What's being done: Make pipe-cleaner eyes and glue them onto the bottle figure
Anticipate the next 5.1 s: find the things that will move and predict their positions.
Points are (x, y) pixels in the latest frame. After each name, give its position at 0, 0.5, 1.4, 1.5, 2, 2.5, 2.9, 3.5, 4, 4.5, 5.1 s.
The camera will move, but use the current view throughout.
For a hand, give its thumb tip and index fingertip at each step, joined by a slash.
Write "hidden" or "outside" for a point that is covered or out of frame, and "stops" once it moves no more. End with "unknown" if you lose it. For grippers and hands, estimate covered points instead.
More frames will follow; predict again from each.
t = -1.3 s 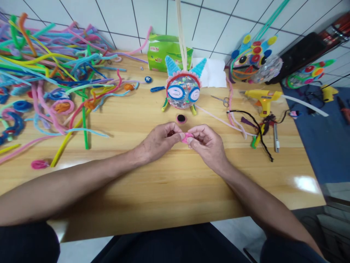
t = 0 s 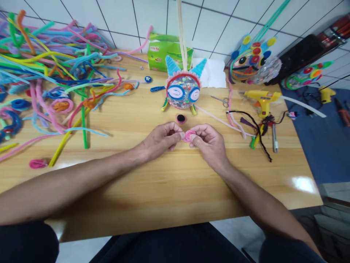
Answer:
right hand: (187, 135)/(190, 133) (186, 138)/(190, 133) (189, 136)/(188, 132) (189, 136)/(189, 131) (186, 138)/(185, 133) (184, 138)/(185, 135) (185, 138)/(184, 126) (189, 135)/(187, 127) (188, 138)/(186, 124) (188, 137)/(184, 129) (187, 140)/(183, 129)

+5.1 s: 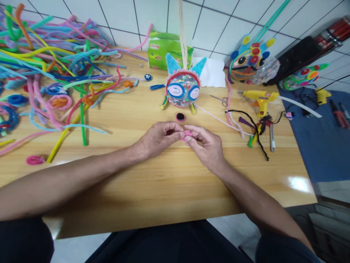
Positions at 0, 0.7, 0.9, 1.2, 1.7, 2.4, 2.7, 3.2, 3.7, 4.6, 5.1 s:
pink pipe-cleaner coil: (186, 135) (186, 136) (186, 136) (185, 138) (185, 140) (184, 136) (183, 138) (185, 141) (182, 137) (197, 145) (194, 139)
left hand: (187, 134)/(185, 138) (185, 135)/(180, 137) (184, 135)/(181, 137) (184, 137)/(181, 140) (184, 137)/(181, 139) (184, 132)/(179, 136) (185, 134)/(180, 138) (188, 139)/(182, 140) (190, 138)/(179, 137) (194, 141)/(190, 144) (192, 136)/(189, 141)
right hand: (186, 138)/(182, 127) (190, 133)/(185, 131) (191, 131)/(187, 128) (187, 137)/(185, 136) (186, 137)/(184, 135) (188, 135)/(187, 132) (186, 136)/(185, 136) (186, 138)/(186, 139) (184, 137)/(182, 136) (267, 112)/(274, 111) (260, 104)/(265, 103)

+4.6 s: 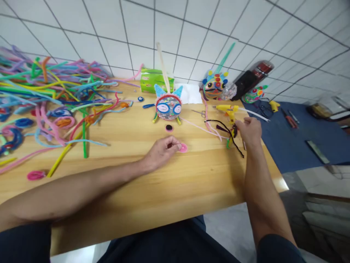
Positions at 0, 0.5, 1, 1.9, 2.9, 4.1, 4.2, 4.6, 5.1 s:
pink pipe-cleaner coil: (183, 148) (180, 143) (179, 141) (180, 143) (180, 142) (180, 143) (181, 142) (180, 140) (180, 139)
yellow hot glue gun: (228, 110) (228, 107) (217, 102) (200, 120) (199, 121) (229, 107) (229, 107) (221, 109) (221, 109)
left hand: (181, 145)/(178, 148) (179, 141)/(177, 145) (178, 140)/(175, 143) (179, 141)/(177, 145) (179, 140)/(177, 145) (180, 140)/(177, 144) (180, 140)/(177, 144) (179, 139)/(176, 142) (178, 138)/(175, 141)
right hand: (234, 119)/(239, 118) (230, 113)/(233, 113) (208, 116)/(215, 111) (200, 128)/(205, 124) (201, 129)/(205, 127) (227, 112)/(232, 111) (227, 116)/(232, 115) (194, 138)/(195, 137) (176, 142)/(181, 144)

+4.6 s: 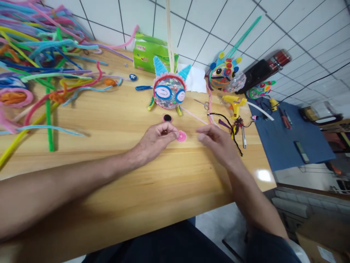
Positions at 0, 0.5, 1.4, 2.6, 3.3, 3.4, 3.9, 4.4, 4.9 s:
left hand: (180, 134)/(176, 138) (180, 134)/(176, 136) (181, 136)/(178, 140) (180, 139)/(179, 143) (180, 141)/(178, 145) (180, 141)/(178, 146) (178, 139)/(176, 144) (180, 136)/(176, 141) (180, 136)/(175, 141)
right hand: (199, 135)/(199, 133) (176, 138)/(181, 140) (179, 138)/(182, 142) (182, 139)/(185, 146) (182, 143)/(185, 148) (182, 143)/(185, 148) (180, 142)/(183, 144) (183, 139)/(184, 144) (182, 139)/(183, 145)

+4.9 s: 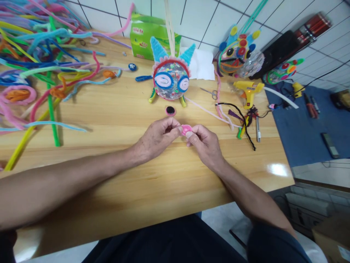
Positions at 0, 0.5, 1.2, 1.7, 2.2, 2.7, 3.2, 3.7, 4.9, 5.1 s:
pink pipe-cleaner coil: (186, 130) (186, 131) (187, 131) (186, 132) (186, 134) (186, 132) (186, 132) (185, 137) stops
left hand: (183, 129)/(178, 134) (182, 129)/(178, 134) (183, 131)/(181, 135) (185, 132)/(184, 135) (187, 134)/(184, 137) (186, 132)/(186, 134) (185, 132)/(186, 135) (187, 135)/(187, 139) (184, 136)/(185, 141) (185, 136)/(186, 141)
right hand: (186, 132)/(188, 139) (184, 133)/(190, 132) (186, 134)/(189, 130) (185, 135)/(189, 132) (190, 132)/(191, 136) (190, 131)/(190, 135) (189, 132)/(191, 133) (187, 134)/(186, 129) (187, 134)/(187, 136) (187, 134)/(187, 137)

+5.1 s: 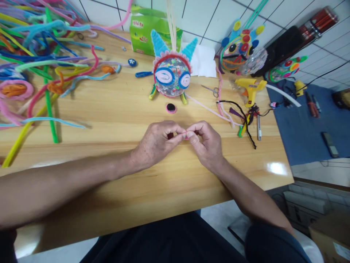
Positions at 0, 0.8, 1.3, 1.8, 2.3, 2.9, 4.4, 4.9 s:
right hand: (188, 132)/(188, 135) (189, 132)/(188, 132) (187, 133)/(188, 131) (187, 133)/(187, 131) (189, 133)/(188, 137) (187, 133)/(190, 126) (187, 134)/(187, 138) (186, 133)/(187, 137)

